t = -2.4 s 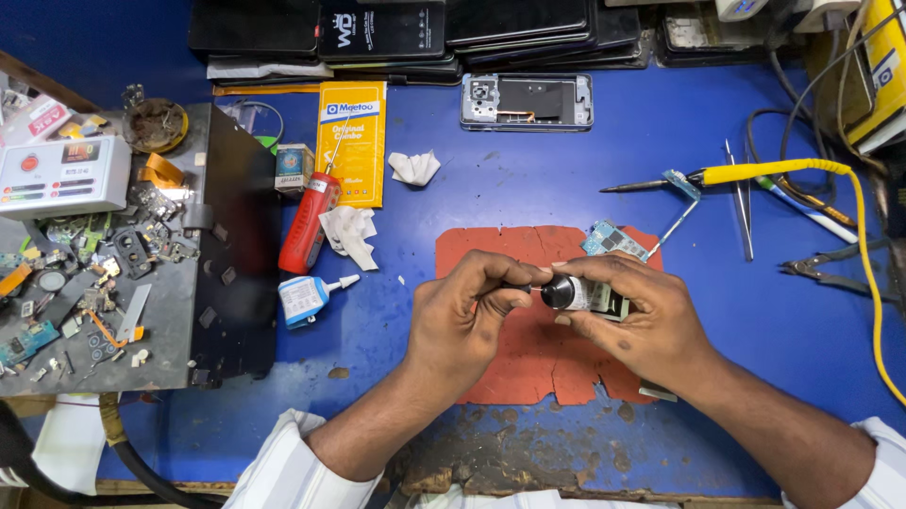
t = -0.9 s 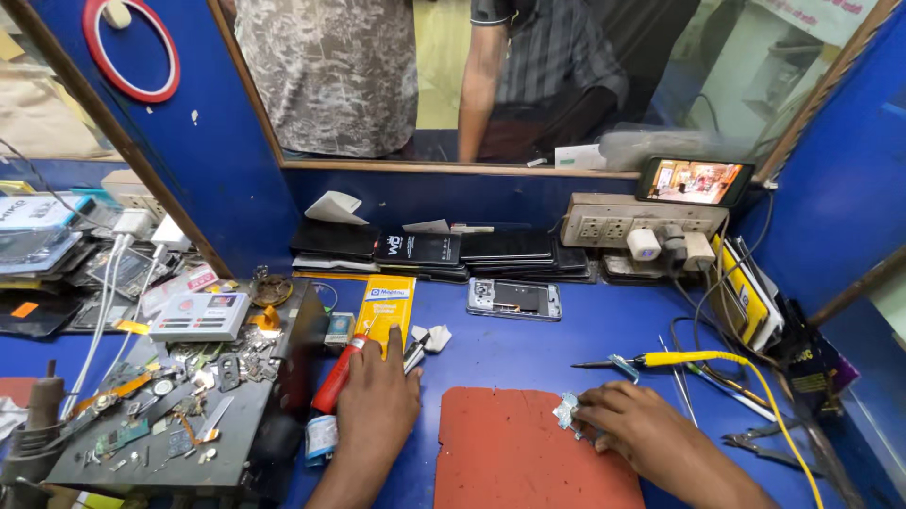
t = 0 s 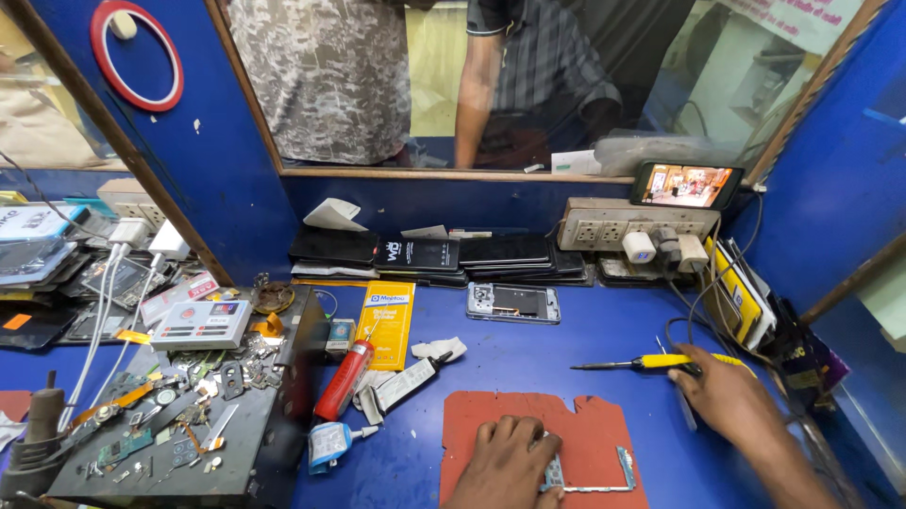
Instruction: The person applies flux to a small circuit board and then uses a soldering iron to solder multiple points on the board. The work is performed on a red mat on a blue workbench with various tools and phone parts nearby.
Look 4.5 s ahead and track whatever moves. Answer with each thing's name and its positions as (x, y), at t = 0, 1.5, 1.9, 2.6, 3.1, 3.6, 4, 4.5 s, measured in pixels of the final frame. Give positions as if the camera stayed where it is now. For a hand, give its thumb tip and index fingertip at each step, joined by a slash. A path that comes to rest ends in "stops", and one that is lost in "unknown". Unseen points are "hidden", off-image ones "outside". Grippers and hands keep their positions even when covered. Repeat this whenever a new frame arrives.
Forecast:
small blue circuit board: (553, 475) (528, 465) stops
yellow soldering iron: (664, 362) (633, 439) (632, 437) (630, 445) stops
left hand: (554, 495)/(551, 445) outside/(515, 442) (526, 508)/(514, 437) stops
right hand: (671, 372)/(681, 343) (659, 443)/(666, 442) (651, 441)/(652, 437) (642, 449)/(644, 444) (653, 450)/(657, 445) (642, 451)/(647, 444) stops

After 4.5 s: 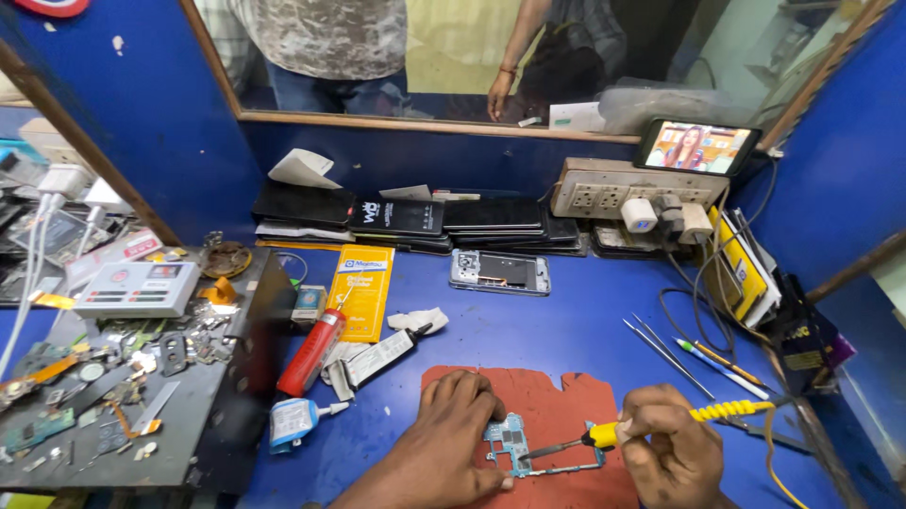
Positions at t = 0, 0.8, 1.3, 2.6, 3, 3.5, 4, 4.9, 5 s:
yellow soldering iron: (616, 433) (615, 434) (615, 432) (623, 442) stops
right hand: (629, 430)/(635, 425) (631, 429)/(637, 426) (633, 430)/(639, 425) (635, 435)/(654, 438) (641, 443)/(663, 439) (644, 446)/(664, 442) (640, 436)/(660, 437) stops

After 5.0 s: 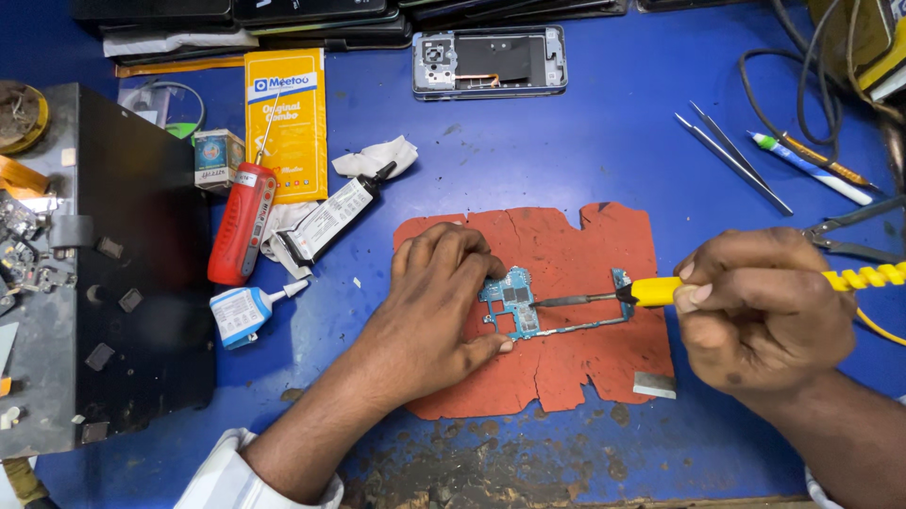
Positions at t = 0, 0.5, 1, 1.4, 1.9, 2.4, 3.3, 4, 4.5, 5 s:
yellow soldering iron: (668, 291) (664, 292) (660, 292) (660, 290) (665, 289) (664, 292) (661, 293) (658, 294) (651, 270) (654, 268)
right hand: (688, 280)/(721, 282) (683, 279)/(712, 287) (680, 281)/(711, 285) (679, 278)/(716, 282) (678, 281)/(710, 285) (680, 281)/(712, 286) (681, 282)/(711, 287) (665, 294)/(704, 291) (666, 268)/(704, 265) (666, 257)/(701, 262)

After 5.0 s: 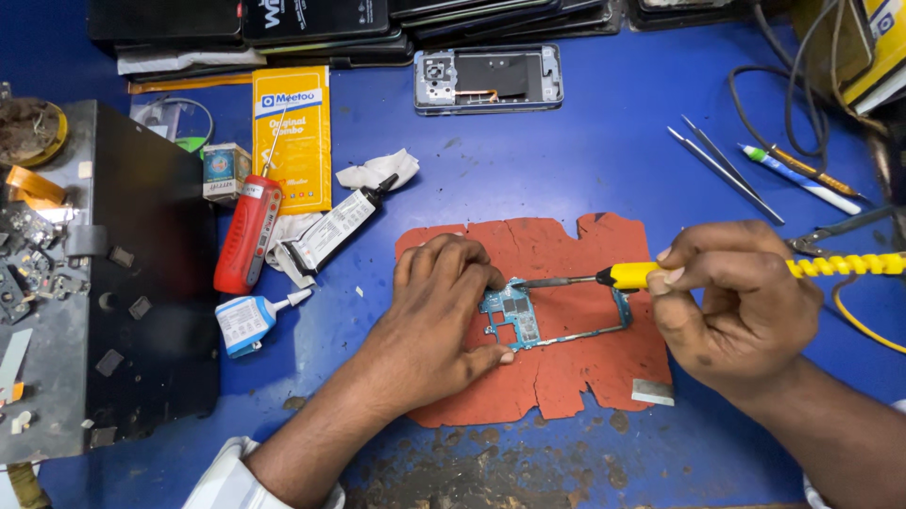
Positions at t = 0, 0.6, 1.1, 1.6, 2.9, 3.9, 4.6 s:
yellow soldering iron: (650, 276) (643, 277) (640, 278) (644, 279) (645, 282) (658, 296) (654, 302)
right hand: (661, 265)/(695, 269) (648, 271)/(684, 270) (646, 272)/(680, 274) (654, 272)/(691, 271) (654, 277)/(690, 274) (679, 284)/(712, 281) (672, 291)/(707, 293)

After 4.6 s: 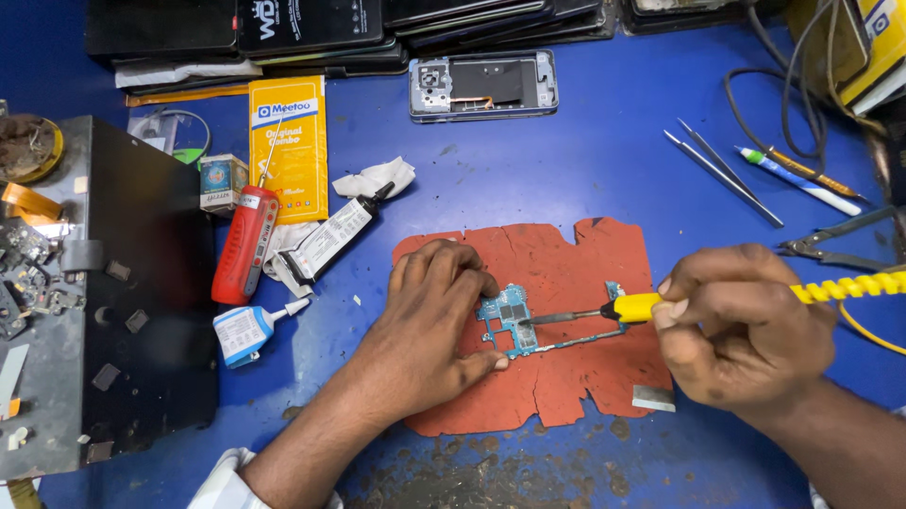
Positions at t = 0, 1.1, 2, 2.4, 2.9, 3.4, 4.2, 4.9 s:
small blue circuit board: (512, 317) (508, 313) (505, 308) stops
left hand: (501, 367)/(489, 293) (496, 360)/(484, 286) (493, 354)/(482, 283) stops

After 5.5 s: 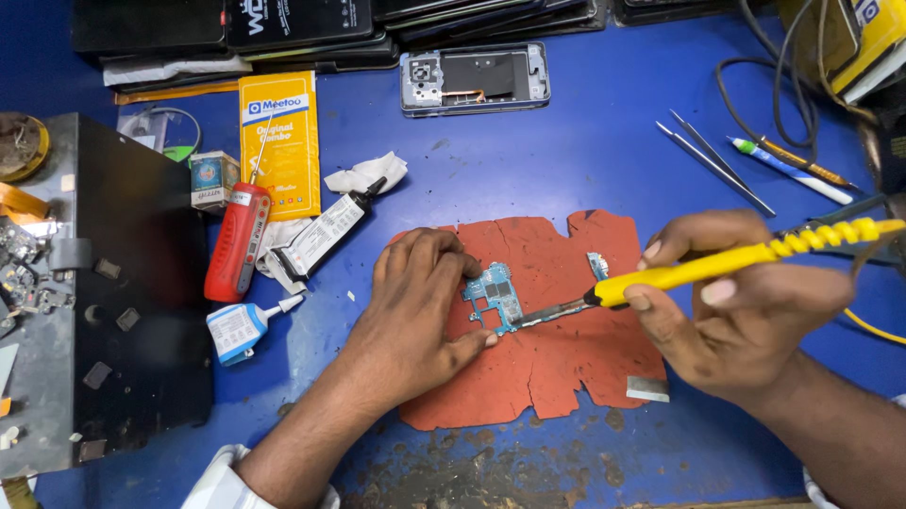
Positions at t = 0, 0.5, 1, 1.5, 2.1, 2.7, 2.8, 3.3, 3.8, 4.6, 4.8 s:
yellow soldering iron: (658, 277) (629, 264) (664, 278) (670, 296) (673, 289) (675, 299) stops
right hand: (639, 288)/(733, 277) (618, 270)/(636, 248) (624, 282)/(618, 267) (628, 297)/(623, 281) (629, 297)/(623, 281) (632, 298)/(627, 284) (629, 294)/(626, 283) (638, 297)/(632, 283) (638, 298)/(633, 287) (632, 297)/(629, 286) (630, 298)/(626, 287)

